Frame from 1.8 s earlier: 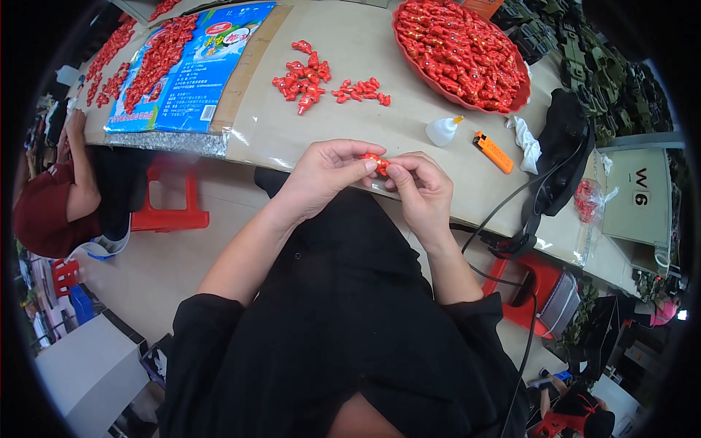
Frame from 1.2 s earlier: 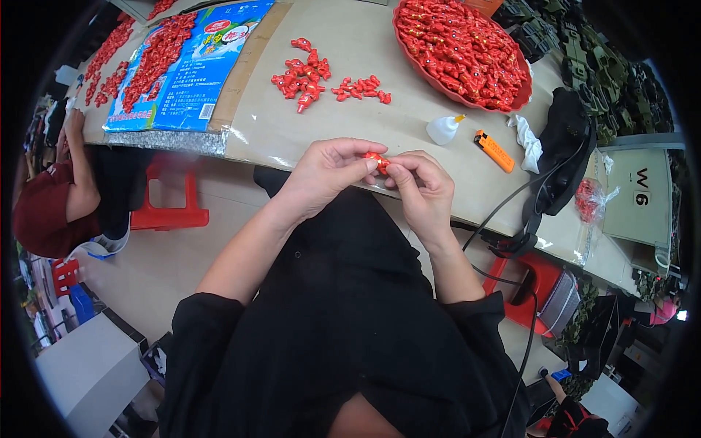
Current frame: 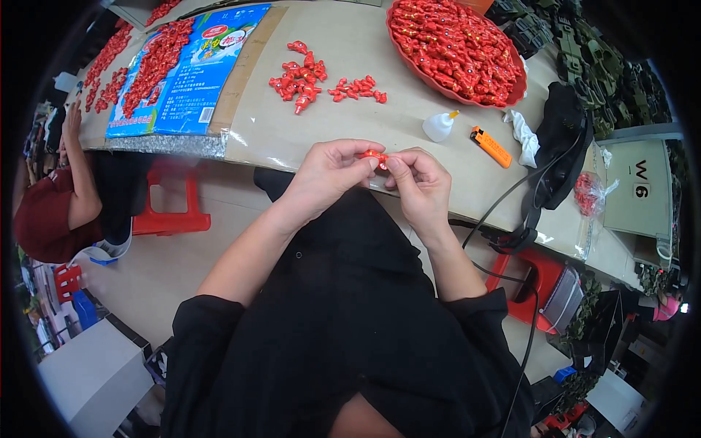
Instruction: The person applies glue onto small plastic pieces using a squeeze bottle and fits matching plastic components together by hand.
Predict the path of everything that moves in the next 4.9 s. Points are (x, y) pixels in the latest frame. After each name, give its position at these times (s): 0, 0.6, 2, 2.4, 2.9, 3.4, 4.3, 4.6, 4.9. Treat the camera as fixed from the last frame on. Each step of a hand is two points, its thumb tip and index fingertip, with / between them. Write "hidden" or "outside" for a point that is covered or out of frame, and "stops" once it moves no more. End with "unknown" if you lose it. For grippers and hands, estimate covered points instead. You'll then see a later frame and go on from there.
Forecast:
red plastic figurine with gold marks: (375, 158) (375, 158) (366, 140) (360, 125) (360, 127) (382, 82) hidden hidden hidden
small red plastic figurine piece: (301, 103) (301, 103) (301, 103) (301, 103) (301, 103) (301, 103) (301, 103) (302, 102) (315, 118)
left hand: (376, 164)/(385, 153) (377, 163)/(386, 152) (358, 133)/(375, 128) (349, 116)/(366, 107) (354, 120)/(369, 109) (372, 75)/(377, 73) (290, 109)/(284, 99) (312, 112)/(304, 96) (322, 130)/(317, 110)
right hand: (392, 161)/(388, 163) (391, 163)/(387, 164) (383, 146)/(376, 143) (372, 137)/(368, 131) (372, 141)/(371, 134) (432, 163)/(431, 156) (439, 141)/(468, 120) (433, 132)/(454, 119) (438, 131)/(444, 112)

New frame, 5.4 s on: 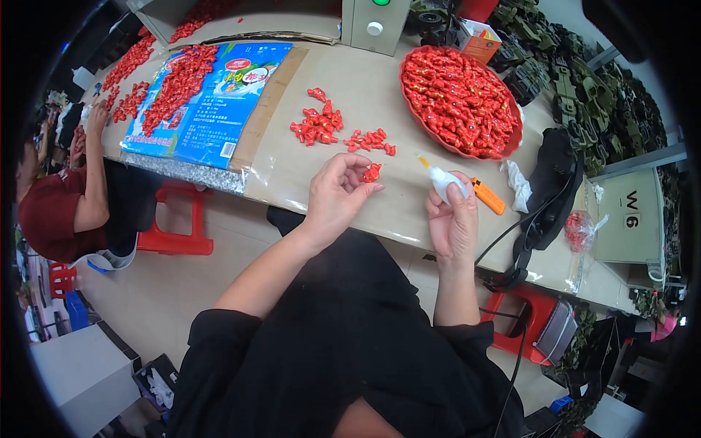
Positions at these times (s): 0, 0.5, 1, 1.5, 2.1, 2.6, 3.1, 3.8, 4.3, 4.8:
white glue bottle with yellow nozzle: (447, 184) (433, 199) (423, 200) (423, 199) (422, 198) (421, 198) (423, 199) (422, 200) (427, 198) (447, 184)
right hand: (458, 187)/(453, 173) (431, 200)/(438, 186) (417, 204)/(430, 190) unknown

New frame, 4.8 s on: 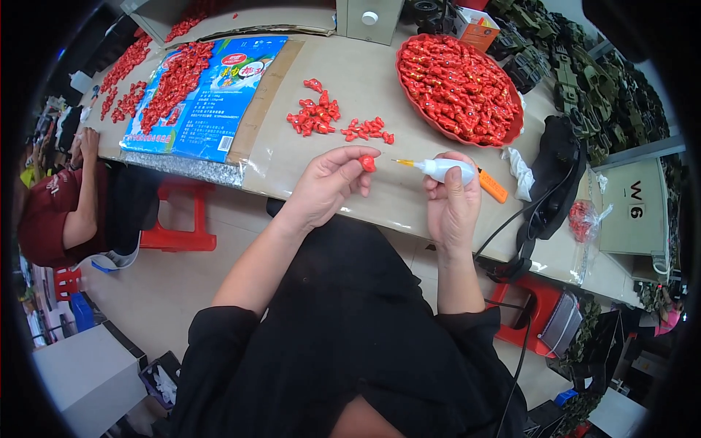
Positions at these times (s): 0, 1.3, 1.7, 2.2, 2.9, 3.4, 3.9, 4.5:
white glue bottle with yellow nozzle: (446, 170) (426, 184) (425, 184) (425, 185) (425, 185) (425, 185) (424, 185) (435, 166)
right hand: (459, 170)/(451, 159) (417, 187)/(430, 174) stops

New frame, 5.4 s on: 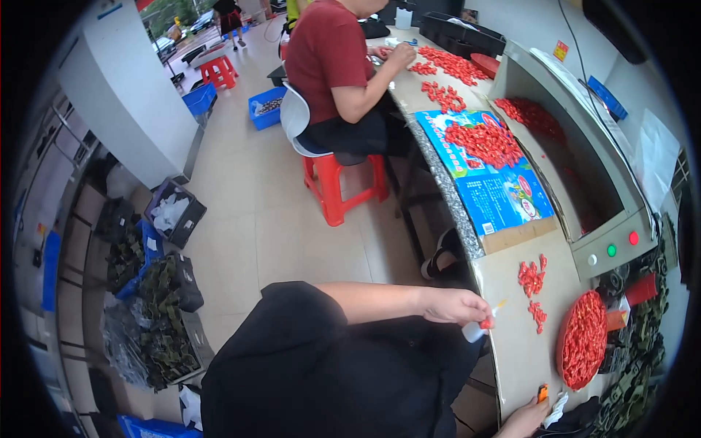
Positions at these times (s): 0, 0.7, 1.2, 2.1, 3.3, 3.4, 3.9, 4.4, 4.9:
small red plastic figurine piece: (485, 323) (387, 283) (383, 295) (386, 305) stops
white glue bottle with yellow nozzle: (474, 330) (381, 286) (376, 296) (378, 305) stops
orange lighter: (542, 395) (437, 283) (415, 277) (412, 280) (410, 282) (411, 282) (415, 277) (418, 276) (436, 271)
left hand: (486, 321)/(491, 330) (386, 281)/(392, 288) (382, 292)/(387, 299) (386, 302)/(392, 308) stops
right hand: (540, 395)/(547, 400) (443, 276)/(436, 280) (418, 266)/(417, 282) (416, 274)/(425, 282) (415, 276)/(425, 285) (416, 275)/(425, 285) (421, 269)/(428, 284) (422, 269)/(427, 283) (435, 276)/(438, 279)

